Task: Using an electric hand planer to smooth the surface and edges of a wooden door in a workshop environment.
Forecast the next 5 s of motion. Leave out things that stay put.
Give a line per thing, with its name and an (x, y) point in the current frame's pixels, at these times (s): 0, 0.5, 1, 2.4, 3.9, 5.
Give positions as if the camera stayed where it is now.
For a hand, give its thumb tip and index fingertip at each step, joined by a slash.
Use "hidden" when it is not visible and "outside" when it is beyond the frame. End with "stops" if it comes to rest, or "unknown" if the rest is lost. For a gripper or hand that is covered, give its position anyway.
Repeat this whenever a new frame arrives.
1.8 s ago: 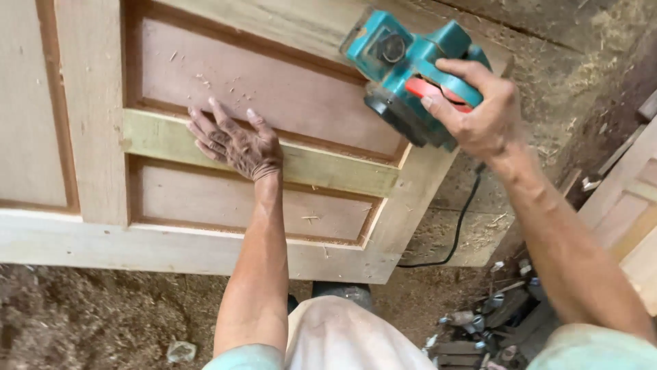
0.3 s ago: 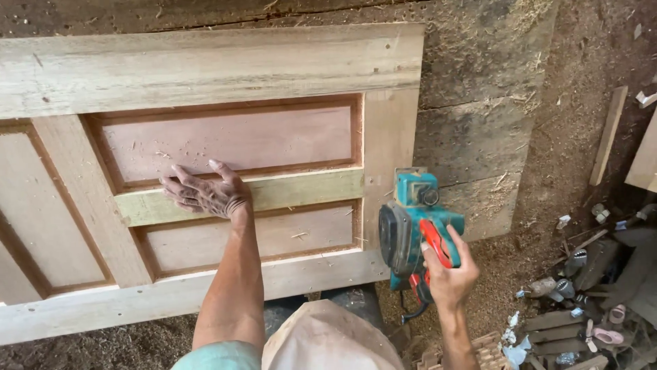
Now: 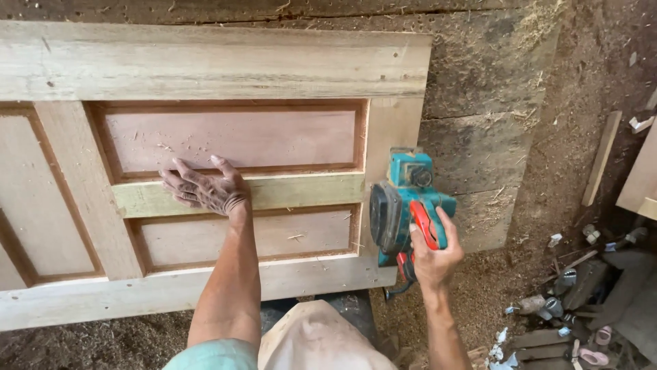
teal electric hand planer: (411, 213) (412, 92) (400, 204) outside outside outside
left hand: (213, 158)/(172, 159) (217, 155)/(172, 158) (222, 158)/(178, 159) outside outside outside
right hand: (414, 227)/(439, 209) (422, 92)/(447, 72) (411, 203)/(446, 177) outside outside outside

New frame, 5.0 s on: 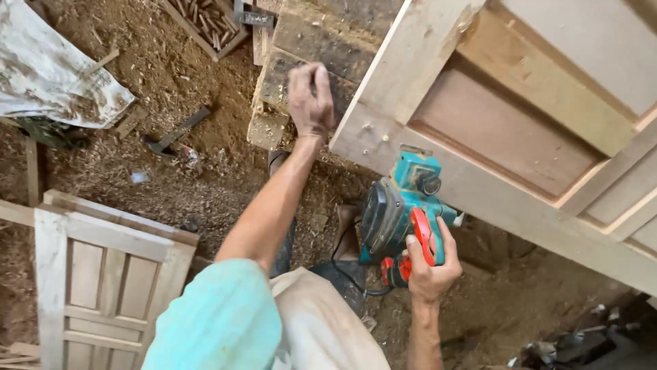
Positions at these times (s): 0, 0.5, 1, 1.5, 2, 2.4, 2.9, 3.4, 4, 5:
teal electric hand planer: (409, 214) (372, 177) (380, 195) (388, 155) (375, 143) (379, 134) (456, 46) (462, 74) (403, 121) (361, 148)
left hand: (316, 73)/(318, 71) (291, 29)/(273, 19) (291, 21)/(265, 11) (292, 18)/(265, 14) (292, 19)/(266, 15) (291, 22)/(266, 18) (294, 21)/(268, 18) (293, 26)/(269, 21) (290, 23)/(263, 19) (289, 25)/(262, 21)
right hand: (412, 239)/(438, 220) (376, 216)/(386, 183) (384, 235)/(404, 205) (382, 179)/(413, 170) (371, 170)/(400, 161) (373, 160)/(401, 152) (458, 55)/(493, 46) (452, 96)/(500, 77) (397, 143)/(429, 133) (348, 176)/(383, 164)

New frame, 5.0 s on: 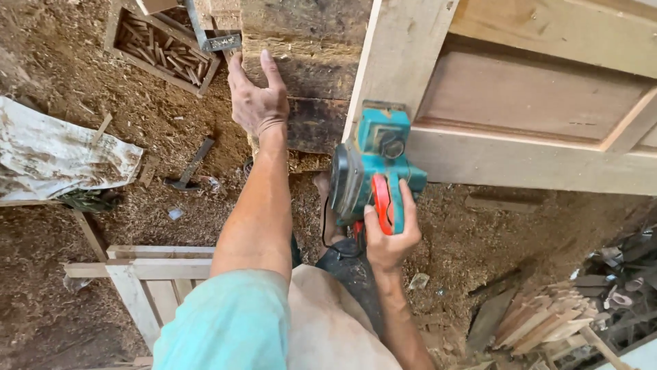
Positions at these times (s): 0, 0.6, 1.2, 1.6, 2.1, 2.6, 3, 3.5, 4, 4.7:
teal electric hand planer: (378, 172) (474, 107) (371, 151) (472, 76) (452, 239) (444, 204) (400, 196) (423, 110) (399, 186) (424, 82)
right hand: (372, 206)/(405, 183) (479, 133)/(533, 100) (364, 185)/(398, 159) (486, 110)/(539, 64) (457, 255)/(490, 231) (442, 239)/(473, 216) (396, 229)/(424, 207) (427, 147)/(463, 119) (386, 224)/(419, 195) (426, 113)/(471, 71)

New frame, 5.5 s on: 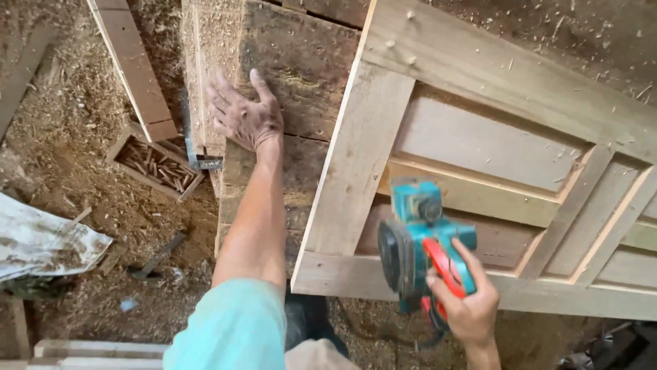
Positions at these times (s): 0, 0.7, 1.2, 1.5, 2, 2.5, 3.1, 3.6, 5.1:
teal electric hand planer: (423, 247) (393, 53) (426, 122) (467, 136) (440, 48) (448, 20) (469, 39) (410, 129) (434, 55)
left hand: (253, 71)/(213, 73) (260, 76)/(219, 74) (261, 78)/(220, 75) (260, 76)/(220, 76) (259, 73)/(220, 73) (259, 73)/(219, 72) (257, 73)/(218, 73) (258, 78)/(220, 75) (261, 81)/(223, 79)
right hand: (433, 276)/(455, 242) (398, 67)/(425, 25) (439, 156)/(459, 111) (483, 162)/(499, 120) (454, 79)/(464, 38) (461, 37)/outside (489, 55)/(514, 15) (414, 146)/(445, 123) (435, 64)/(479, 32)

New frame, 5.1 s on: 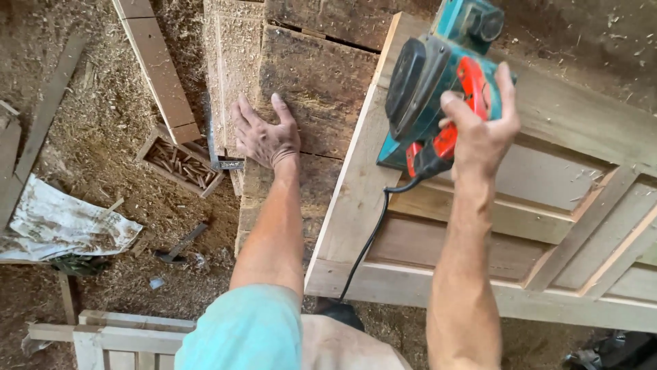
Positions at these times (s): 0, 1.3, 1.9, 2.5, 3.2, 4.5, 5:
teal electric hand planer: (447, 87) (393, 288) (362, 347) outside outside (611, 269) (629, 254)
left hand: (276, 95)/(239, 92) (275, 91)/(239, 89) (290, 159)/(263, 132) (327, 283)/(311, 263) (459, 218)/(446, 193) (373, 249)/(338, 260) (375, 248)/(336, 253)
right hand: (447, 97)/(495, 66) (393, 309)/(423, 288) outside/(382, 364) outside outside (616, 294)/(633, 268) (640, 276)/(650, 252)

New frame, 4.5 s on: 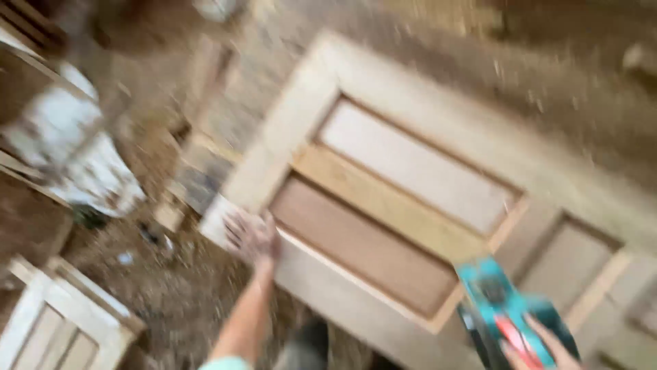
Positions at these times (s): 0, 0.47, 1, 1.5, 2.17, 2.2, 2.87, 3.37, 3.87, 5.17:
teal electric hand planer: (508, 319) (524, 296) (486, 261) (450, 242) (383, 205) (380, 203) (312, 175) (348, 229) outside outside
left hand: (266, 214)/(232, 212) (269, 217)/(237, 212) (272, 214)/(239, 212) (276, 213)/(241, 213) (276, 211)/(241, 212) (276, 211)/(242, 212) (283, 209)/(247, 209) (282, 212)/(245, 207) (350, 219)/(336, 201) (529, 209)/(498, 175)
right hand: (511, 354)/(535, 324) (536, 329)/(546, 297) (498, 296)/(503, 261) (461, 275)/(465, 240) (393, 230)/(393, 199) (390, 227)/(389, 197) (304, 163)/(313, 154) (347, 241)/(363, 205) outside outside

